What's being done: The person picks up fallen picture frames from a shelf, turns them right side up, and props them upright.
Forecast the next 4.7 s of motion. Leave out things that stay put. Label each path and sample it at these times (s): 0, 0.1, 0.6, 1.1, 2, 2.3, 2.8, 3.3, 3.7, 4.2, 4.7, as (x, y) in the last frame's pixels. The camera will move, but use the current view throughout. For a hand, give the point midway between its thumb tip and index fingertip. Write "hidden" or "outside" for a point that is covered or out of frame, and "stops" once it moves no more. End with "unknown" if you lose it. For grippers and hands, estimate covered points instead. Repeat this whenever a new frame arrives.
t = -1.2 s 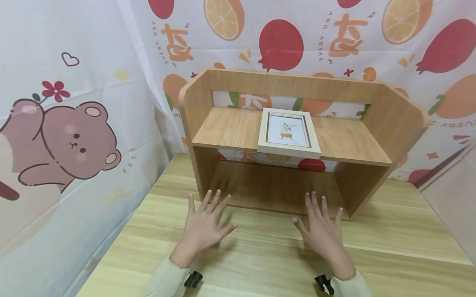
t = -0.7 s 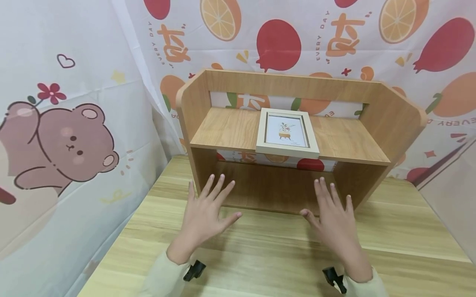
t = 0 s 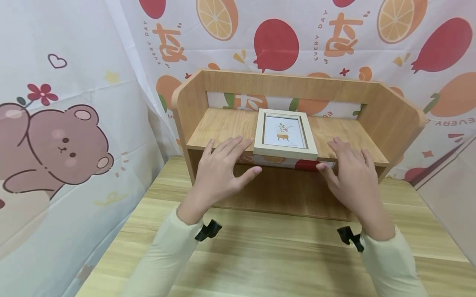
cream picture frame with plant print: (285, 133) (285, 133) (285, 133) (286, 133) (285, 132) (285, 132) (286, 132) (286, 128) (285, 123) (286, 118) (286, 111)
left hand: (244, 154) (247, 147) (256, 127) (254, 128) (253, 134) (255, 135) (253, 133) (251, 132) (249, 128) (249, 124) (247, 123)
right hand: (311, 152) (313, 144) (305, 135) (300, 134) (295, 136) (294, 137) (297, 138) (299, 134) (299, 130) (300, 125) (301, 121)

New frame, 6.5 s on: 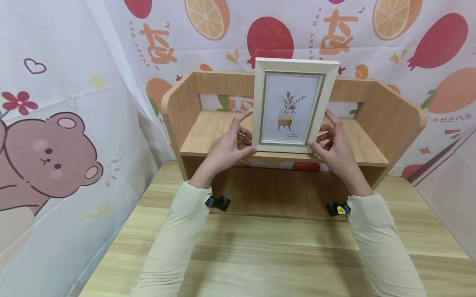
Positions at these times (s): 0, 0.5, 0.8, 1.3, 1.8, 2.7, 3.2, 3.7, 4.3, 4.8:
left hand: (242, 130) (242, 131) (242, 131) (243, 132) (245, 133) (251, 136) stops
right hand: (304, 125) (306, 126) (305, 126) (306, 124) (304, 121) (304, 116) (303, 113) (302, 115) (302, 89) (276, 77)

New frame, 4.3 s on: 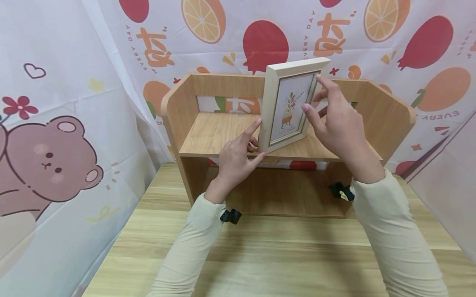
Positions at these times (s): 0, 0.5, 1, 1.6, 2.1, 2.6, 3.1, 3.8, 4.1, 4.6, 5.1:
cream picture frame with plant print: (291, 105) (291, 105) (290, 105) (291, 104) (291, 104) (288, 104) (287, 103) (286, 103) (285, 102) (284, 102) (281, 101)
left hand: (251, 138) (250, 138) (250, 138) (250, 139) (250, 139) (252, 141) (253, 143) (255, 143) (256, 143) (258, 142) (261, 143)
right hand: (298, 91) (272, 79) (266, 81) (260, 77) (263, 78) (262, 77) (260, 78) (263, 78) stops

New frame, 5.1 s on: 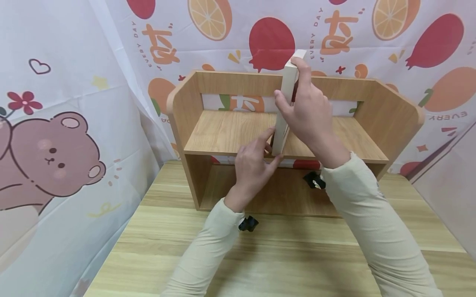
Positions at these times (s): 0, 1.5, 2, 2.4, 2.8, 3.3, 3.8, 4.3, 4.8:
left hand: (267, 142) (278, 141) (278, 139) (278, 140) (274, 139) (259, 136) (247, 136) (241, 135) (242, 132)
right hand: (272, 75) (285, 74) (285, 75) (286, 74) (282, 75) (277, 76) (263, 79) (257, 80) (258, 80)

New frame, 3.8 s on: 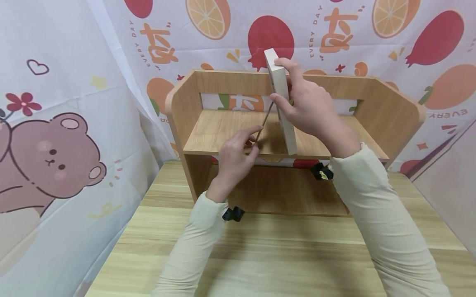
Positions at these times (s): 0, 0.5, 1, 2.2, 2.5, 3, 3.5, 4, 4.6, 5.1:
cream picture frame with plant print: (283, 101) (279, 101) (278, 102) (277, 102) (276, 102) (274, 101) stops
left hand: (246, 135) (240, 135) (242, 132) (238, 128) (236, 127) (234, 123) (231, 120) (231, 117) (231, 117) (237, 128)
right hand: (262, 79) (256, 80) (257, 80) (252, 79) (250, 77) (244, 75) (239, 74) (237, 73) stops

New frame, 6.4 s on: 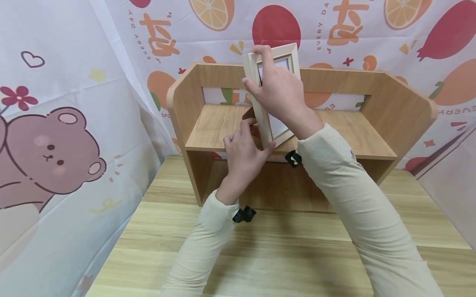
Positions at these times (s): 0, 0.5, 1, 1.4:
left hand: (254, 132) (248, 131) (244, 129) (242, 129)
right hand: (237, 64) (232, 64) (243, 56) (256, 52)

